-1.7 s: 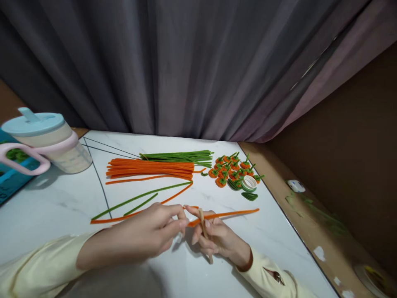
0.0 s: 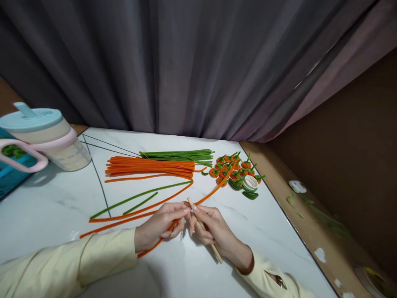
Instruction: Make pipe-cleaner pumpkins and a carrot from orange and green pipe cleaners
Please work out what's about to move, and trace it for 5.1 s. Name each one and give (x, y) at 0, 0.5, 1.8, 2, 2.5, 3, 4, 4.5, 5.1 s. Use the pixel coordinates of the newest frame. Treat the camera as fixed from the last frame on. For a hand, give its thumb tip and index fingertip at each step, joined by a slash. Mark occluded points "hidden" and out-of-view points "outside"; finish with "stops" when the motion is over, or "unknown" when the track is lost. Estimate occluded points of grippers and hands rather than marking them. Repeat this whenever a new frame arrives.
wooden stick: (205, 230) (205, 230) (206, 230) (206, 229) (206, 228) (206, 227) (296, 207) (247, 219) hidden
orange pipe cleaner: (197, 204) (197, 205) (199, 203) (199, 204) (199, 202) (203, 204) (269, 184) (252, 200) (257, 211)
left hand: (192, 208)/(189, 223) (192, 208)/(188, 222) (191, 209)/(186, 223) (191, 208)/(186, 220) (189, 210)/(184, 220) (191, 208)/(187, 221) (175, 206)/(177, 209) (196, 205)/(197, 200) (189, 218)/(182, 229)
right hand: (194, 205)/(192, 228) (194, 207)/(191, 228) (195, 207)/(191, 230) (193, 210)/(190, 225) (196, 210)/(185, 212) (195, 211)/(188, 217) (274, 179)/(266, 191) (244, 226)/(225, 204) (210, 216)/(197, 216)

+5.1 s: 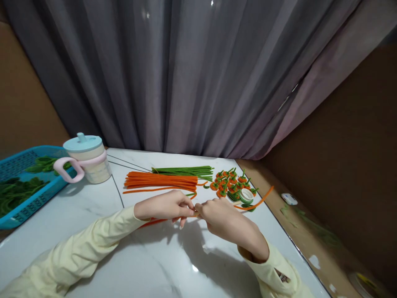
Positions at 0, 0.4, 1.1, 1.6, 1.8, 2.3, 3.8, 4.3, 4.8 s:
wooden stick: hidden hidden (213, 206) (221, 221) (224, 227) (219, 224) (227, 204) (228, 204) (229, 201)
orange pipe cleaner: (243, 209) (242, 212) (246, 197) (273, 178) (239, 160) (243, 154) (211, 148) (213, 145) (199, 152)
left hand: (196, 213)/(190, 222) (192, 214)/(187, 223) (192, 205)/(184, 213) (195, 216)/(195, 226) (197, 220)/(201, 228) (197, 221)/(189, 229) (199, 196)/(194, 206) (197, 196)/(194, 204) (198, 191)/(190, 196)
right hand: (211, 215)/(201, 217) (207, 211)/(198, 214) (210, 199)/(211, 205) (306, 182)/(299, 158) (232, 202)/(206, 183) (208, 206)/(188, 194) (202, 202)/(206, 208) (201, 201)/(206, 210) (204, 198)/(200, 194)

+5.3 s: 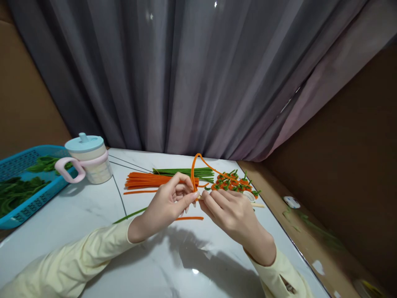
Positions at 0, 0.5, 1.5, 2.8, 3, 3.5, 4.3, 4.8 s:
wooden stick: (230, 203) (232, 205) (222, 211) (225, 206) (226, 205) (222, 210) (229, 207) (236, 209)
orange pipe cleaner: (200, 156) (211, 151) (256, 156) (201, 162) (198, 166) (203, 161) (203, 161) (199, 171)
left hand: (199, 193)/(191, 191) (198, 198)/(197, 194) (193, 222)/(210, 221) (194, 207)/(205, 203) (194, 205)/(203, 205) (187, 218)/(202, 210) (189, 206)/(204, 208) (190, 203)/(204, 204)
right hand: (205, 198)/(204, 198) (205, 204)/(204, 195) (201, 211)/(208, 200) (205, 201)/(210, 192) (210, 201)/(209, 195) (199, 207)/(199, 199) (209, 207)/(202, 217) (216, 207)/(201, 200)

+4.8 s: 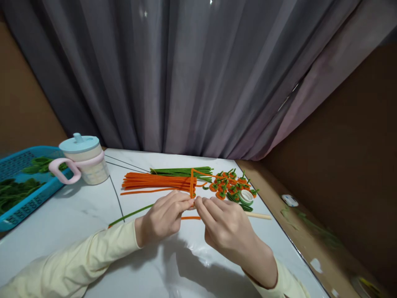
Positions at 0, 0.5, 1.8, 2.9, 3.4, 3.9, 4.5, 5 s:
wooden stick: (231, 211) (217, 178) (220, 222) (252, 257) (235, 223) (214, 207) (242, 224) (217, 184)
orange pipe cleaner: (193, 171) (192, 169) (378, 221) (247, 197) (246, 217) (242, 230) (240, 217) (241, 250)
left hand: (184, 205)/(198, 206) (176, 177)/(175, 184) (186, 201)/(195, 217) (194, 211)/(191, 202) (177, 202)/(205, 203) (180, 194)/(198, 197) (192, 191)/(190, 197) (185, 178)/(185, 182)
right hand: (210, 210)/(195, 202) (205, 218)/(195, 210) (236, 219)/(223, 211) (203, 185)/(209, 203) (188, 215)/(196, 236) (226, 222)/(216, 239) (207, 186)/(214, 206) (190, 199)/(202, 216)

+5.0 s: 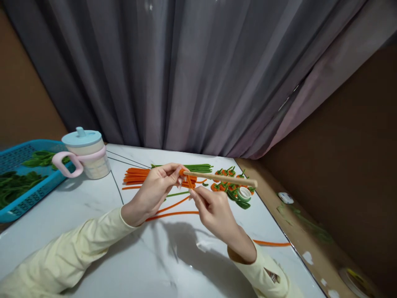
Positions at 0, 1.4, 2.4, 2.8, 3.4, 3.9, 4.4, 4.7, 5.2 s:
wooden stick: (218, 177) (208, 202) (229, 197) (223, 203) (200, 190) (205, 208) (219, 212) (221, 199) (225, 196)
orange pipe cleaner: (239, 236) (248, 208) (246, 219) (223, 232) (226, 248) (237, 231) (233, 230) (222, 235) (222, 236)
left hand: (188, 170)/(188, 175) (193, 185)/(194, 195) (194, 178)/(188, 183) (192, 175)/(192, 181) (183, 181)/(191, 186) (186, 183)/(194, 194) (193, 181)/(192, 189) (194, 176)/(191, 184) (188, 182)/(200, 181)
right hand: (192, 191)/(203, 207) (203, 183)/(207, 197) (199, 179)/(202, 197) (192, 187)/(191, 203) (188, 196)/(186, 209) (203, 185)/(205, 198) (196, 186)/(201, 198) (193, 186)/(194, 196) (193, 190)/(192, 198)

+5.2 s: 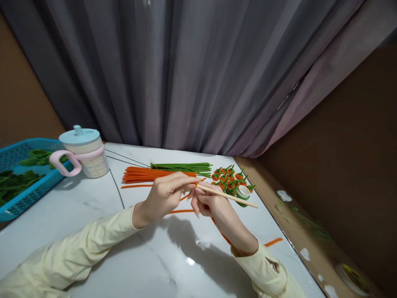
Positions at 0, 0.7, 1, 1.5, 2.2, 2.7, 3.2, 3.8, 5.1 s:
wooden stick: (225, 195) (209, 177) (204, 192) (205, 194) (207, 197) (208, 200) (225, 221) (212, 182) (226, 205)
orange pipe cleaner: (222, 234) (239, 211) (246, 198) (230, 222) (248, 188) (248, 205) (230, 222) (209, 236) (218, 209)
left hand: (188, 182)/(200, 180) (184, 181)/(193, 179) (192, 185)/(192, 194) (194, 183)/(195, 191) (194, 176)/(189, 185) (196, 185)/(192, 196) (192, 191)/(201, 190) (182, 176)/(193, 179) (193, 179)/(198, 188)
right hand: (193, 189)/(192, 197) (198, 192)/(197, 202) (217, 189)/(206, 194) (203, 189)/(205, 199) (206, 192)/(202, 189) (219, 193)/(208, 200) (196, 195)/(202, 210) (187, 187)/(179, 204) (195, 187)/(196, 206)

